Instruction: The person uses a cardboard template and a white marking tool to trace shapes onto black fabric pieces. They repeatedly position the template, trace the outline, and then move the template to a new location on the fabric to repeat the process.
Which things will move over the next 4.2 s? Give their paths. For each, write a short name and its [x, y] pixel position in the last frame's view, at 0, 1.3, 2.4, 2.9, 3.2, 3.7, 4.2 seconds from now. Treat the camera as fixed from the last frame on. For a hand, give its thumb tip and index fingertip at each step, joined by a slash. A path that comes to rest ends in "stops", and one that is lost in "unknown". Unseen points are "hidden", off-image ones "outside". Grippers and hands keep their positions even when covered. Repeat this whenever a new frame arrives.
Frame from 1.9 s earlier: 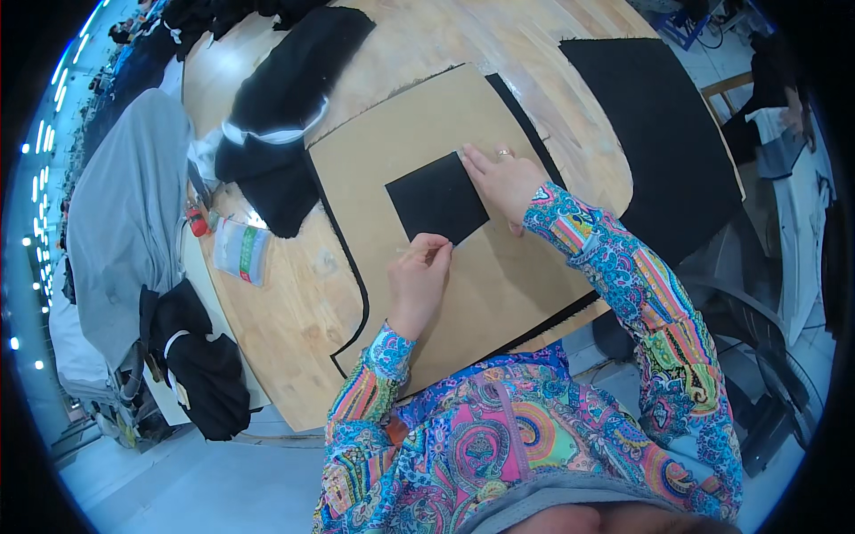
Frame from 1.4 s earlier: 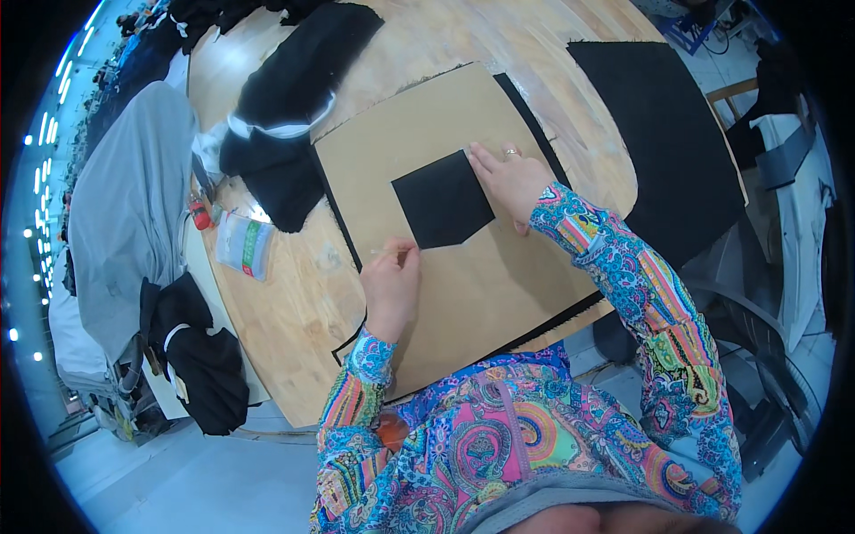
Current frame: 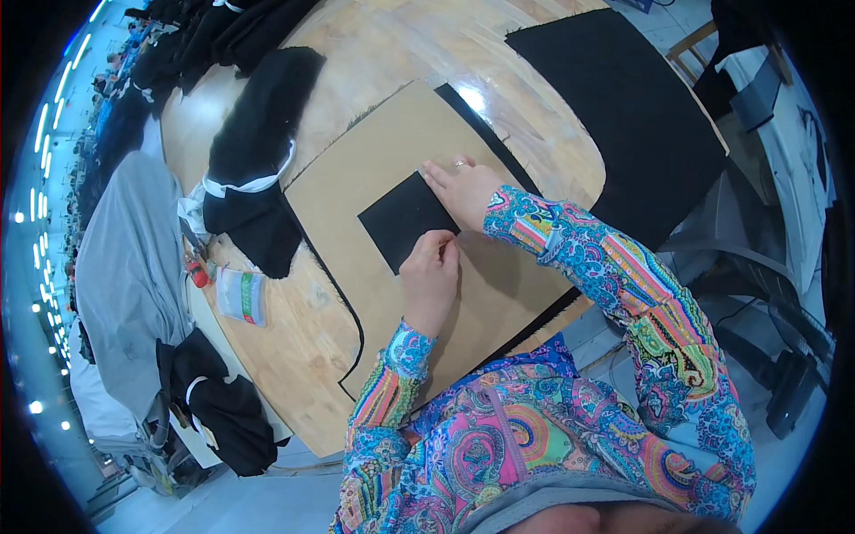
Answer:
brown cardboard template with pocket cutout: [452, 267] [452, 267] [452, 267] [452, 267] [441, 265] [437, 282] [246, 320]
thin white marking pen: [440, 244] [396, 185] [446, 240] [334, 305] [348, 321] [344, 322] [227, 431]
left hand: [451, 240]/[449, 236] [407, 176]/[405, 177] [458, 237]/[455, 236] [339, 291]/[341, 285] [348, 301]/[345, 294] [349, 296]/[339, 296] [226, 403]/[220, 412]
right hand: [468, 206]/[431, 171] [470, 202]/[432, 173] [459, 198]/[432, 171] [491, 231]/[447, 165] [501, 226]/[495, 147] [550, 208]/[534, 192] [509, 265]/[495, 236]

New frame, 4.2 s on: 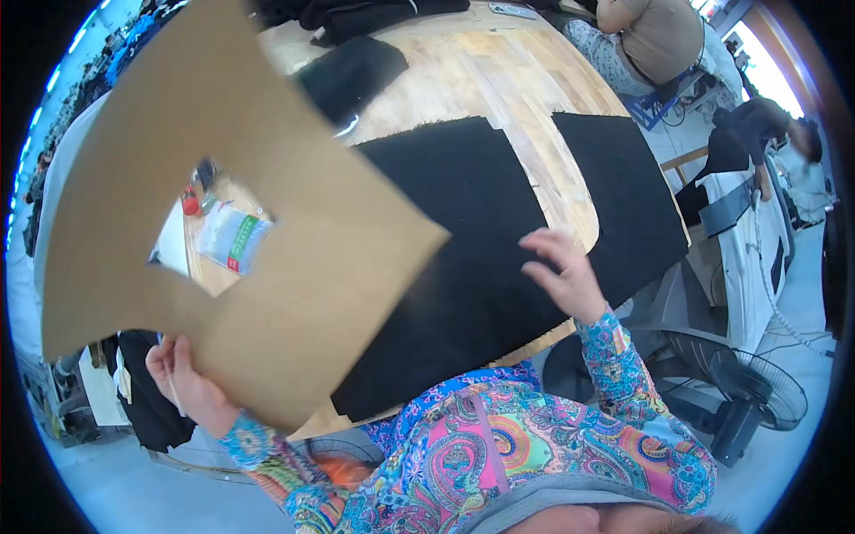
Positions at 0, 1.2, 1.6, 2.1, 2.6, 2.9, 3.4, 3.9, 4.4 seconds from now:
brown cardboard template with pocket cutout: [247, 254] [271, 287] stops
thin white marking pen: [170, 375] [387, 378] [356, 384] [321, 361] [247, 309] [437, 85] [607, 245] [603, 302] [437, 270]
black fabric panel: [454, 260] [452, 266] [450, 261] [455, 242] [620, 245] [585, 142] [636, 181] [624, 212] [634, 208]
left hand: [180, 340]/[169, 349] [393, 398]/[396, 393] [373, 389]/[365, 387] [349, 362]/[337, 359] [302, 309]/[258, 334] [473, 69]/[456, 79] [608, 254]/[614, 254] [592, 319]/[597, 318] [468, 275]/[461, 269]
right hand: [530, 272]/[526, 245] [515, 343]/[511, 324] [517, 347]/[511, 327] [533, 312]/[523, 302] [707, 187]/[704, 177] [685, 89]/[673, 77] [713, 178]/[704, 169] [684, 242]/[677, 233] [601, 209]/[612, 187]

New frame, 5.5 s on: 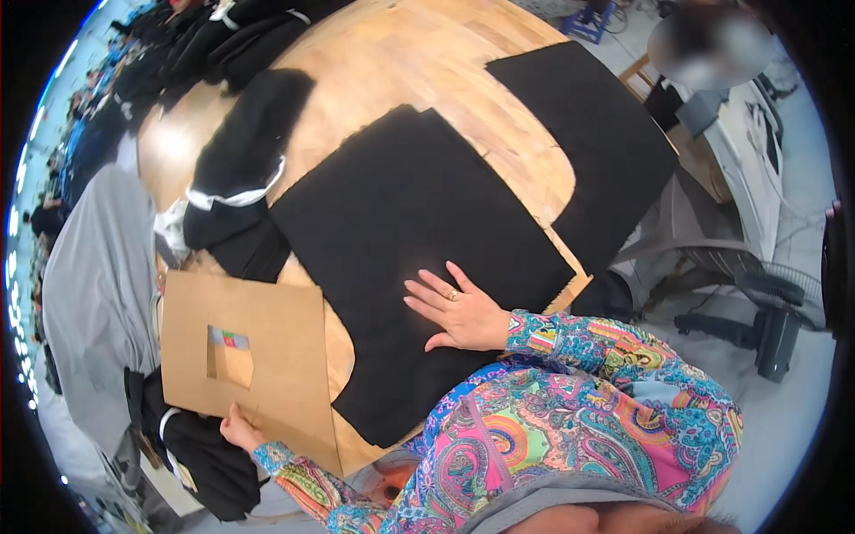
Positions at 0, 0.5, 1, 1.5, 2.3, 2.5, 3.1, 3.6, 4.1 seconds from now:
brown cardboard template with pocket cutout: [261, 367] [242, 379] [232, 324] [448, 276] [447, 257] [447, 254] [450, 250] [454, 244] [452, 236]
thin white marking pen: hidden [204, 447] [242, 397] [297, 329] [380, 132] [382, 111] [386, 113] [387, 112] [378, 130]
left hand: [234, 405]/[230, 413] [196, 434]/[197, 443] [164, 447]/[162, 443] [310, 316]/[300, 318] [382, 125]/[381, 123] [392, 117]/[392, 115] [391, 113]/[389, 111] [389, 113]/[391, 109] [390, 128]/[384, 123]

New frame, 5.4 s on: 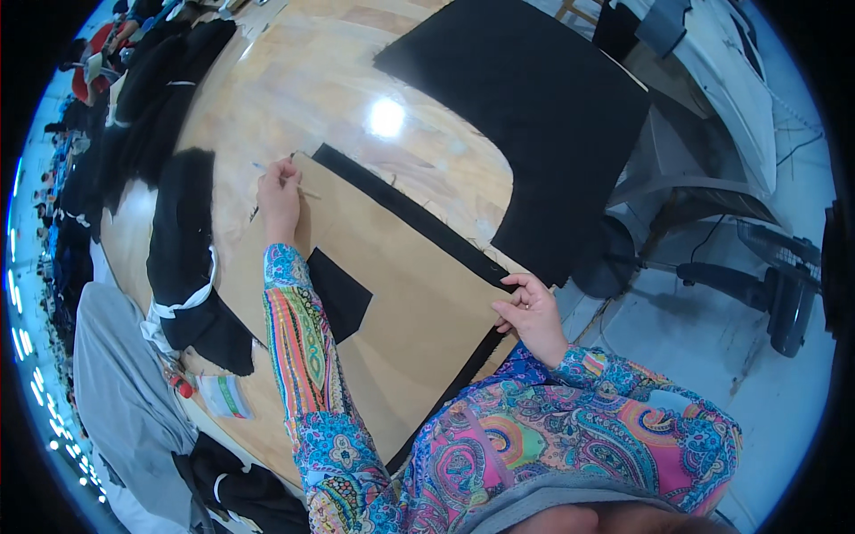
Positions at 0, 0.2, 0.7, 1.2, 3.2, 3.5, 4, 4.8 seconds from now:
thin white marking pen: [286, 182] [285, 181] [286, 181] [291, 181] [290, 262] [302, 253] [304, 255] [302, 261]
left hand: [295, 173]/[291, 170] [294, 173]/[290, 170] [294, 172]/[291, 169] [297, 172]/[292, 167] [297, 248]/[302, 241] [312, 245]/[311, 241] [317, 244]/[313, 241] [310, 251]/[308, 247]
right hand: [496, 304]/[501, 282] [496, 303]/[507, 275] [501, 297]/[511, 265] [503, 293]/[509, 267] [378, 248]/[342, 233] [369, 247]/[338, 235] [370, 248]/[340, 233] [383, 250]/[338, 233]

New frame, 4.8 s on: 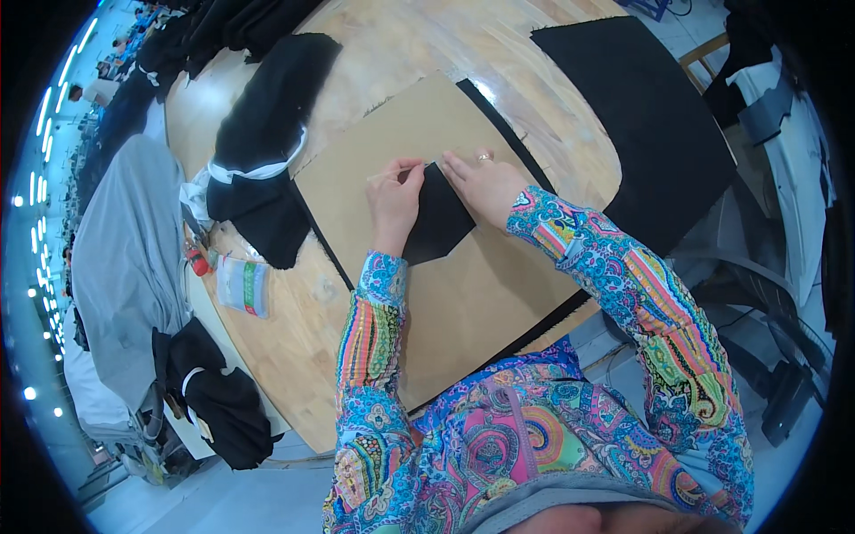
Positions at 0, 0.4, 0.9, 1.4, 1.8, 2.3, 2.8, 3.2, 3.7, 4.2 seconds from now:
thin white marking pen: [403, 172] [413, 166] [358, 199] [349, 212] stops
left hand: [418, 166]/[415, 162] [428, 161]/[425, 160] [372, 187]/[374, 186] [364, 203]/[363, 202] [367, 202]/[365, 201] [367, 204]/[365, 202] [367, 203]/[366, 201] [366, 204]/[364, 202] [352, 206]/[353, 205] [364, 204]/[362, 204]

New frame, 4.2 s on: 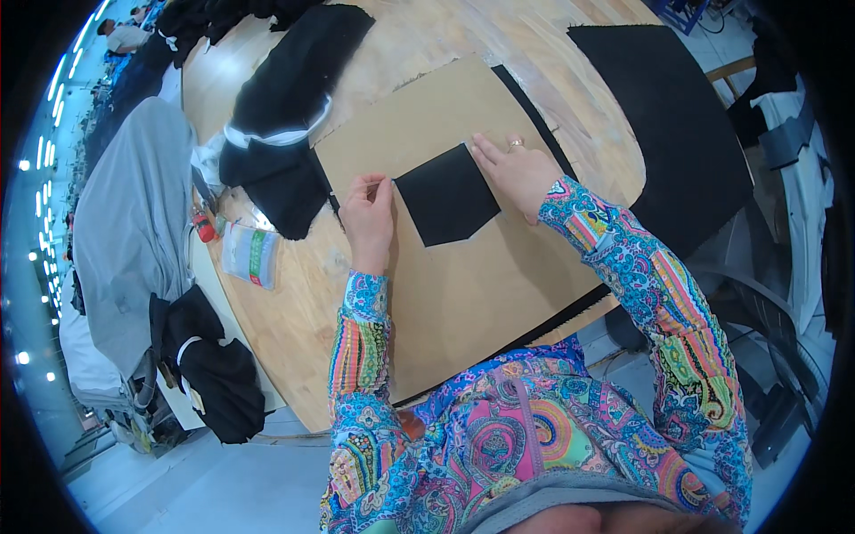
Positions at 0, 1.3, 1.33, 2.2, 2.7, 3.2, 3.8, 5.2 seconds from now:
thin white marking pen: [370, 190] [390, 226] [393, 232] [370, 192] [396, 233] [433, 249] [442, 247] [475, 223]
left hand: [385, 180]/[382, 180] [406, 219]/[401, 217] [408, 224]/[403, 223] [384, 183]/[380, 185] [408, 224]/[403, 223] [450, 242]/[449, 240] [457, 241]/[455, 240] [488, 217]/[486, 213]
right hand: [514, 179]/[479, 146] [510, 180]/[477, 146] [510, 180]/[477, 147] [520, 223]/[479, 146] unknown

